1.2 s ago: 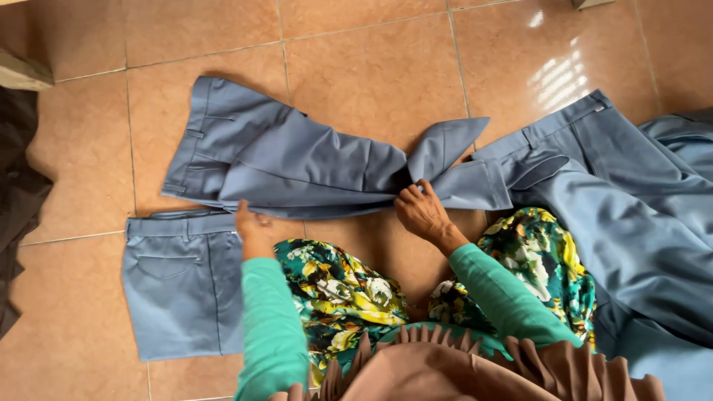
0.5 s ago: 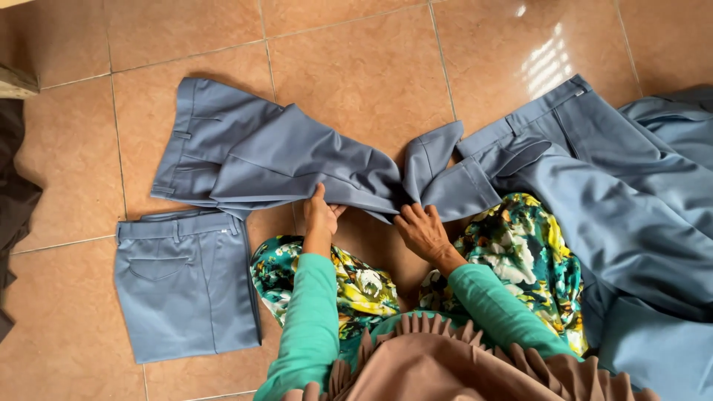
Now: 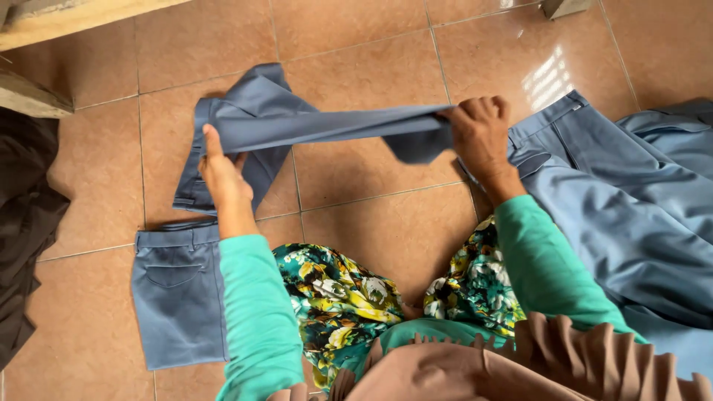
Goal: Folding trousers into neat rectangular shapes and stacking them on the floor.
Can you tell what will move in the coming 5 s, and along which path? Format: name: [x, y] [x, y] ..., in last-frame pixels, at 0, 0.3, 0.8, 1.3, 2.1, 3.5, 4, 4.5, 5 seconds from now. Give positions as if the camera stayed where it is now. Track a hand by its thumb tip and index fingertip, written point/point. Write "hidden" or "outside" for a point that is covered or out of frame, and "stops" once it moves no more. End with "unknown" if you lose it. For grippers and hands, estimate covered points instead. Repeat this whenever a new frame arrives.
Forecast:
blue-grey trousers: [295, 129] [320, 157] [317, 180] [328, 175] [355, 166] [392, 165] [382, 171] [377, 181] [321, 173]
left hand: [205, 126]/[215, 147] [260, 184]/[261, 206] [309, 216]/[307, 229] [356, 198]/[353, 187] [348, 177]/[357, 184] [327, 196]/[344, 200] [330, 217]/[305, 213] [344, 216]/[340, 219] [380, 167]/[358, 147]
right hand: [452, 117]/[443, 117] [464, 186]/[452, 184] [452, 201]/[471, 199] [485, 179]/[486, 172] [402, 171]/[409, 142] [365, 196]/[372, 160] [409, 243]/[416, 205] [413, 242]/[420, 202] [383, 236]/[380, 226]

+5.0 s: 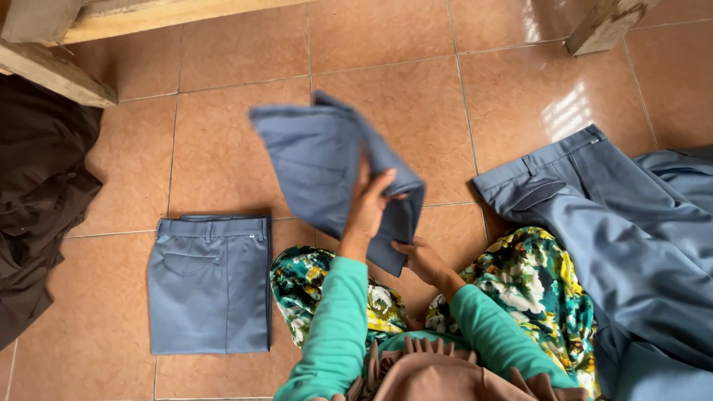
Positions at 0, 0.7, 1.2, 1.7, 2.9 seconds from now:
blue-grey trousers: [336, 173] [393, 192] [363, 205] [172, 277] [199, 275]
left hand: [392, 171]/[374, 151] [389, 232]/[379, 238] [324, 220]/[316, 211] [188, 335]/[164, 334] [215, 292]/[189, 297]
right hand: [390, 241]/[388, 232] [420, 239]/[418, 237] [424, 165]/[438, 170] [233, 206]/[244, 185] [253, 247]/[251, 218]

